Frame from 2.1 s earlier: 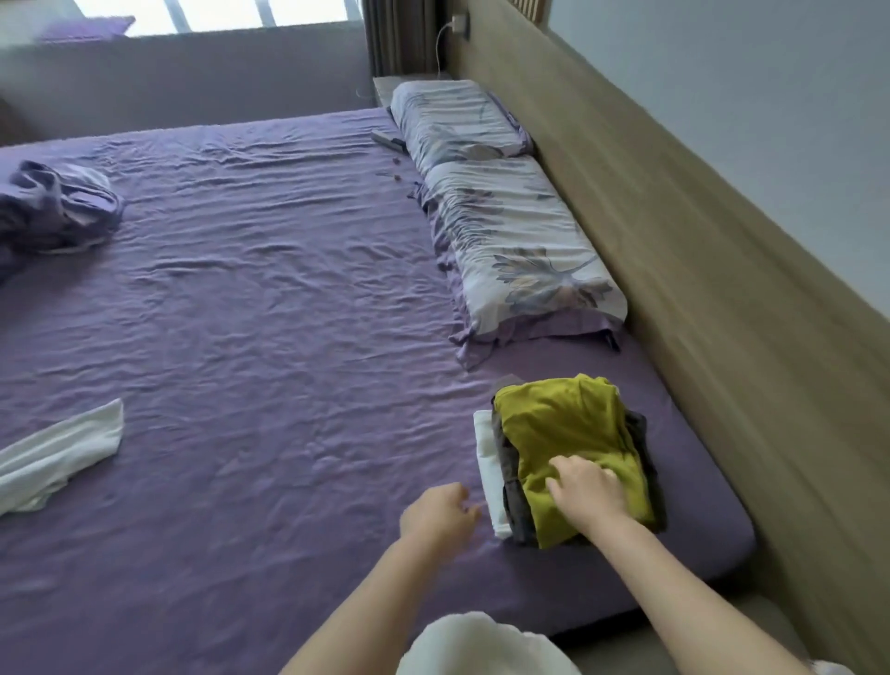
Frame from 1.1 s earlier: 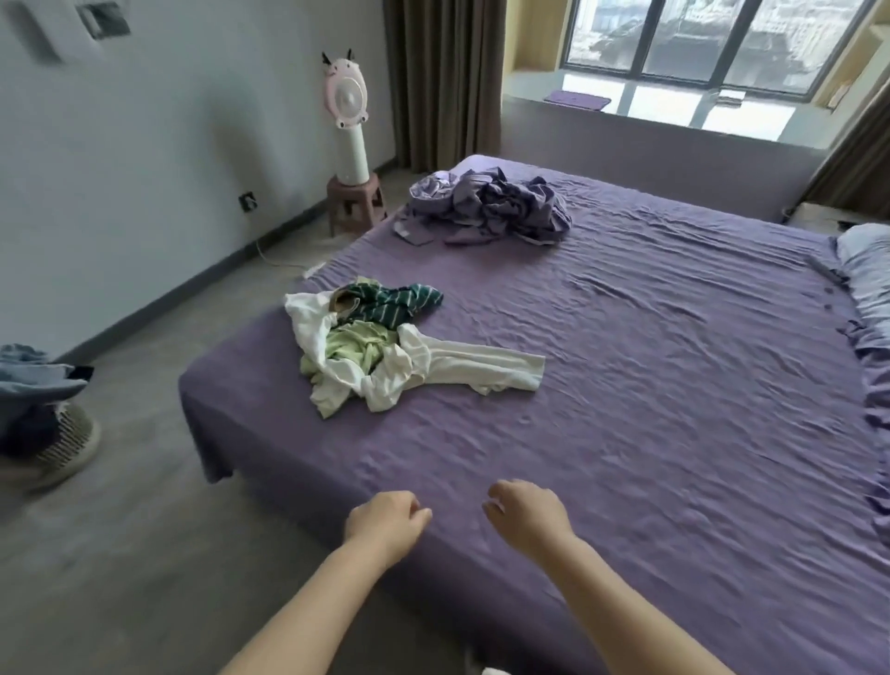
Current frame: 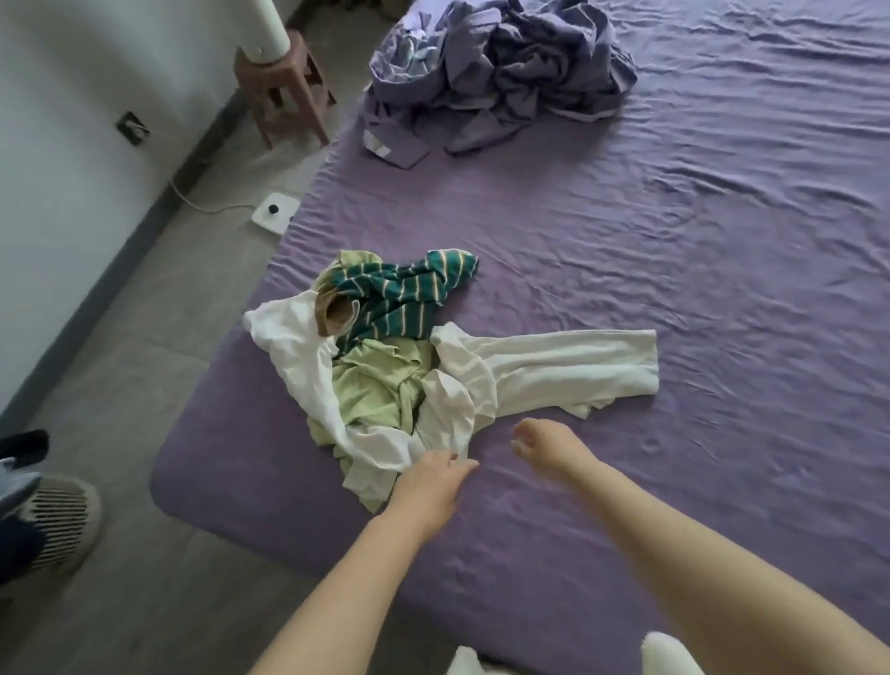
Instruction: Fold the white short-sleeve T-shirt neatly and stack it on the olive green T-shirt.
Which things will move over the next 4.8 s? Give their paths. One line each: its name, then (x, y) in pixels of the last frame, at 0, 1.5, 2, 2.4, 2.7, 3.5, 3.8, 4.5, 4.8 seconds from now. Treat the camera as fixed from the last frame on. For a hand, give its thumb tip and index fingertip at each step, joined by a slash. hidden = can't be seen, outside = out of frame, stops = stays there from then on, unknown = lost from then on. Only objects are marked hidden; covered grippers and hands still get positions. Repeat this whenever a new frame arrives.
white short-sleeve T-shirt: (526, 373) (723, 343) (860, 434) outside outside outside outside (805, 361) (827, 385)
left hand: (453, 490)/(473, 454) (712, 181)/(693, 184) unknown
right hand: (518, 441)/(522, 442) outside unknown

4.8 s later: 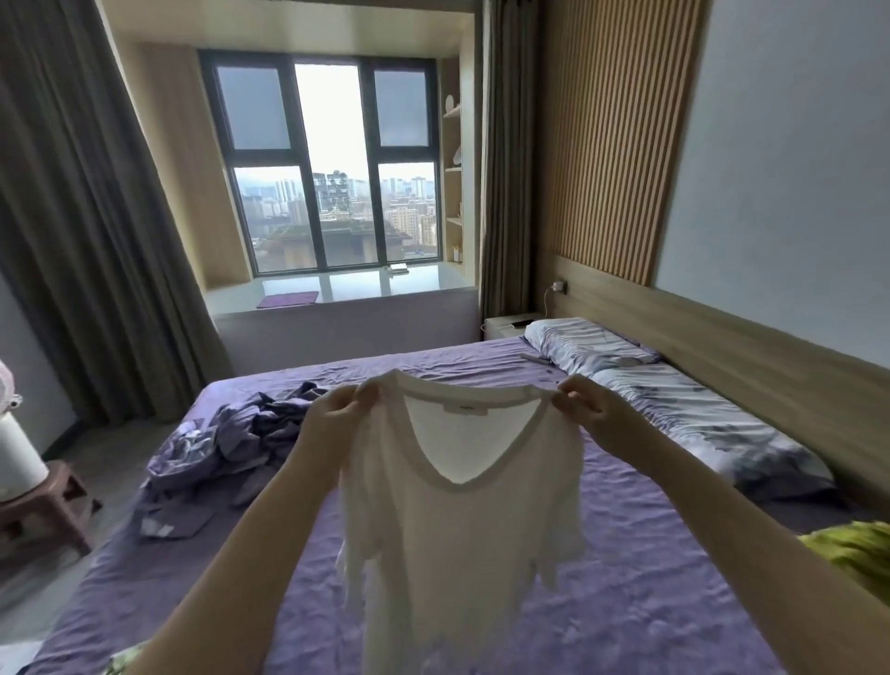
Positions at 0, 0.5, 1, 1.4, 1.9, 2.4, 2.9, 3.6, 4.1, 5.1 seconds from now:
white short-sleeve T-shirt: (459, 536) (555, 556) (600, 557) (541, 616) (511, 612) (511, 597) (509, 590) (534, 588) (530, 591) (518, 603)
left hand: (374, 388)/(376, 403) (436, 442)/(420, 471) (489, 453)/(479, 481) (454, 557)/(456, 565) (430, 545)/(430, 555) (438, 538)/(409, 537) (423, 547)/(418, 534) (534, 509)/(530, 505) (530, 507)/(529, 507) (508, 554)/(493, 548)
right hand: (550, 397)/(552, 406) (611, 420)/(629, 436) (586, 426)/(607, 440) (552, 526)/(554, 528) (530, 556)/(542, 560) (550, 521)/(559, 525) (576, 523)/(578, 528) (592, 521)/(596, 524) (591, 532)/(588, 534) (522, 544)/(517, 529)

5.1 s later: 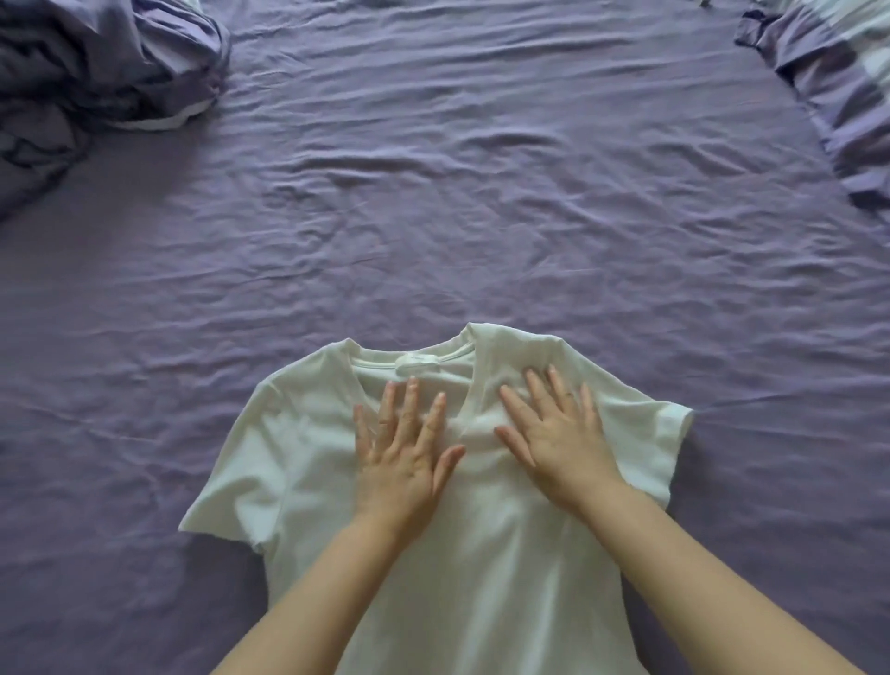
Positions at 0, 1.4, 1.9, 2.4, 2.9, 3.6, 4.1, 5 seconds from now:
white short-sleeve T-shirt: (452, 550) (423, 554) (440, 573) (451, 606) (438, 653) (441, 641) (456, 660) (454, 628)
left hand: (458, 444)/(438, 406) (190, 453)/(210, 453) (201, 486)/(180, 452) outside outside outside outside outside
right hand: (498, 422)/(500, 377) (271, 502)/(278, 452) (288, 562)/(290, 494) outside/(355, 664) outside outside outside outside

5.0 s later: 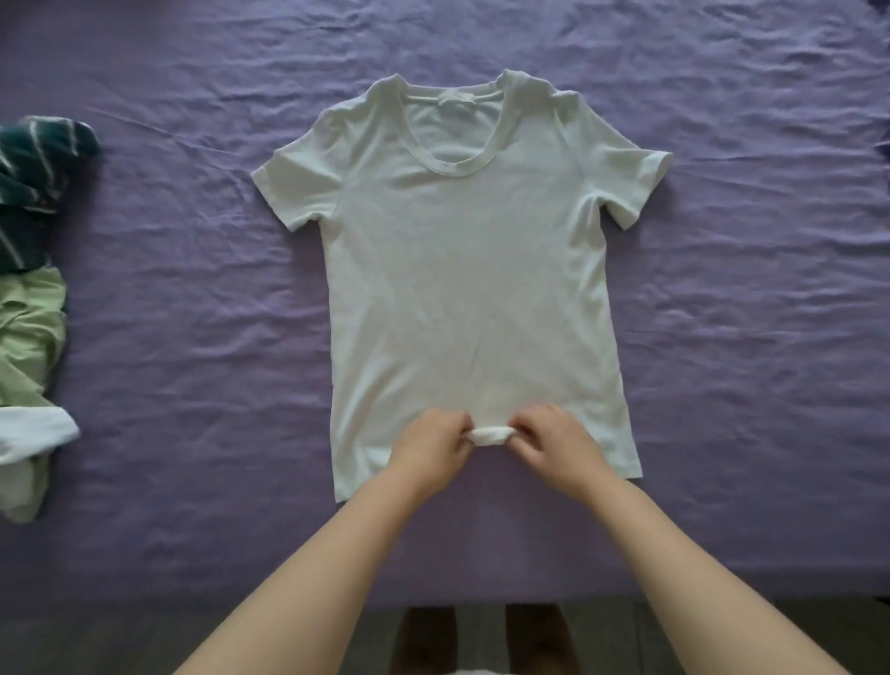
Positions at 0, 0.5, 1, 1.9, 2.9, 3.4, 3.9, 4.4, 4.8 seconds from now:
white short-sleeve T-shirt: (470, 285) (467, 252) (474, 249) (468, 207) (463, 184) (460, 188) (458, 187) (456, 186) (459, 180)
left hand: (467, 431)/(468, 426) (401, 324)/(401, 304) (398, 268)/(387, 265) (302, 145)/(306, 151) (356, 127)/(310, 95) (493, 185)/(474, 138) (606, 215)/(590, 132) (505, 210)/(482, 183) (418, 188)/(403, 145)
right hand: (508, 437)/(509, 432) (536, 288)/(542, 281) (580, 290)/(575, 288) (609, 144)/(622, 138) (571, 124)/(602, 100) (627, 161)/(669, 129) (639, 143)/(648, 144) (538, 169)/(555, 133) (485, 157)/(502, 123)

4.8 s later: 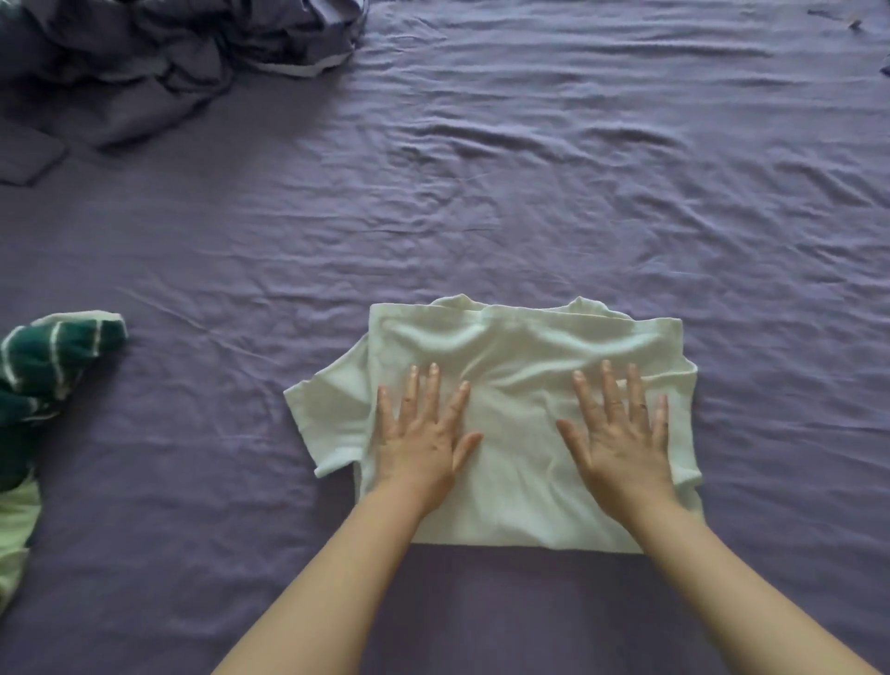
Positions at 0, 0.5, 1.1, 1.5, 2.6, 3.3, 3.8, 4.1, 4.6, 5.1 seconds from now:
white short-sleeve T-shirt: (526, 429) (530, 432) (531, 428) (527, 427) (481, 433) (442, 426) (460, 444) (509, 510) outside hidden
left hand: (474, 426)/(461, 372) (322, 398)/(307, 394) (442, 397)/(418, 355) (465, 410)/(422, 357) (560, 378)/(561, 382) (370, 392)/(351, 384) (394, 401)/(389, 413) (429, 461)/(433, 454) (674, 674)/(660, 612) unknown
right hand: (563, 419)/(580, 368) (356, 438)/(365, 380) (476, 437)/(489, 415) (513, 440)/(519, 393) (599, 410)/(596, 359) (490, 412)/(522, 386) (508, 425)/(505, 411) (571, 478)/(558, 461) outside/(883, 663) unknown

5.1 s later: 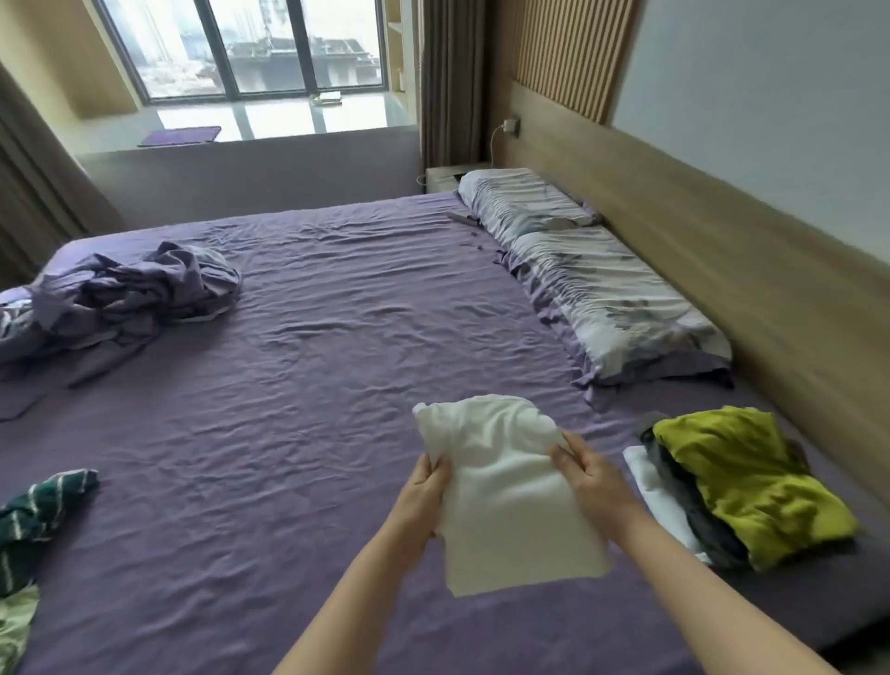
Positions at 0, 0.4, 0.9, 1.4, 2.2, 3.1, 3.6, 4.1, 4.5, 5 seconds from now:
white short-sleeve T-shirt: (512, 494) (668, 517) (832, 523) (807, 457) (749, 467) (724, 471) (724, 471) hidden hidden hidden
left hand: (450, 459)/(455, 443) (609, 471)/(610, 450) (773, 473)/(767, 453) (755, 414)/(750, 401) (755, 493)/(704, 449) (674, 587)/(638, 579) outside outside outside outside
right hand: (549, 448)/(539, 430) (735, 467)/(722, 441) outside/(873, 448) (864, 422)/(848, 400) (826, 477)/(796, 451) (688, 549)/(669, 533) outside outside outside outside

